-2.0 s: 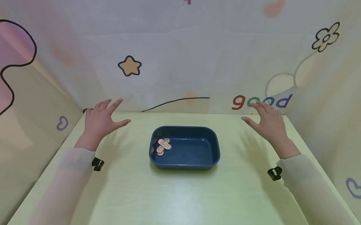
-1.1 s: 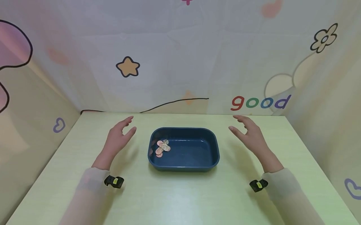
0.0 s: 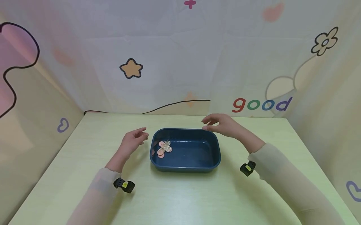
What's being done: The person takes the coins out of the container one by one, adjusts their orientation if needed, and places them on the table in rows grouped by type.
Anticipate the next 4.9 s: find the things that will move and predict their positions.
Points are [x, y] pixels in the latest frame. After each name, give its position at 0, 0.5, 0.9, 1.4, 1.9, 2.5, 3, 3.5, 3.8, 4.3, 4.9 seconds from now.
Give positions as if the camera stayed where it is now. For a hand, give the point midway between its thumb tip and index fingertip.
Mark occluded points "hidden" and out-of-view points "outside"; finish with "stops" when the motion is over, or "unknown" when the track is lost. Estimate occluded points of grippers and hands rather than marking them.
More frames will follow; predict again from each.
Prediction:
pale gold coin: [169, 149] [169, 149] [169, 149] [169, 149] [169, 149] [169, 149] [168, 149] [169, 150] [169, 150] [169, 148] [172, 138]
left hand: [151, 129] [156, 134] [156, 136] [157, 137] stops
right hand: [204, 125] [191, 132] [183, 133] [177, 138] [175, 141] [172, 143] [170, 146] [171, 147] [171, 146] [173, 143] [175, 134]

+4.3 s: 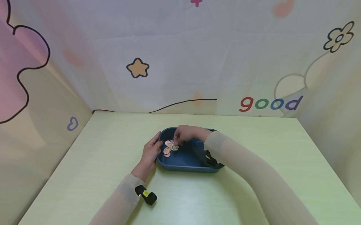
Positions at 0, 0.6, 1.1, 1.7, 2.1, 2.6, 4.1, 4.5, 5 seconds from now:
pale gold coin: [175, 148] [178, 138] [193, 133] [216, 133] [224, 134] [229, 139] [229, 146] stops
right hand: [179, 142] [181, 134] [195, 130] [217, 130] [226, 132] [231, 137] [229, 144] stops

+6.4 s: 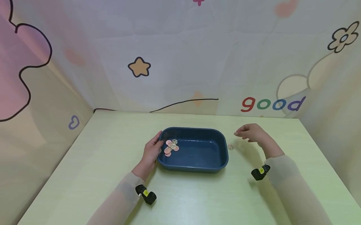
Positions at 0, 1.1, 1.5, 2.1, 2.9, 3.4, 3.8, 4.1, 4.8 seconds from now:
right hand: [234, 132] [194, 125] [184, 129] [174, 140] [170, 146] stops

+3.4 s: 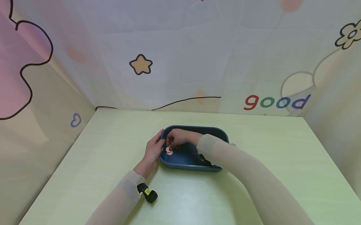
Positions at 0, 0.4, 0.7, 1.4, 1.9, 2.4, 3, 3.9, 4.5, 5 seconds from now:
copper coin: [169, 149] [169, 150] [169, 150] [170, 150] [172, 145] [177, 137] [191, 132] [215, 134] [228, 138] [236, 145]
right hand: [172, 145] [172, 146] [171, 146] [172, 144] [174, 140] [179, 134] [193, 129] [215, 132] [227, 136] [234, 142]

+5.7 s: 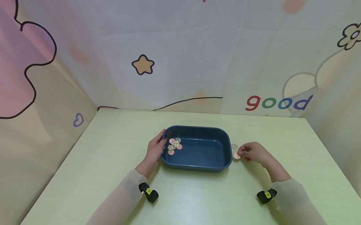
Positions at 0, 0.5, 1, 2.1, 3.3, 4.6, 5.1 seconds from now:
right hand: [236, 152] [237, 154] [237, 155] [237, 155] [233, 137] [190, 128] [182, 134]

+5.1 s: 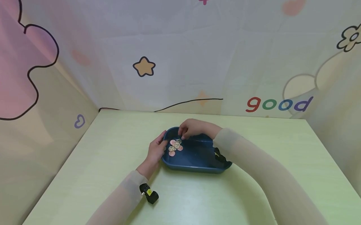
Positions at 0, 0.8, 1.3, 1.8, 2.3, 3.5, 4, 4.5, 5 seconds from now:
shiny gold coin: [177, 145] [177, 145] [177, 146] [178, 147] [179, 148] [182, 138] [193, 133] [208, 134] [221, 136]
right hand: [183, 135] [180, 141] [179, 143] [180, 144] [180, 144] [185, 134] [195, 131] [209, 131] [221, 133]

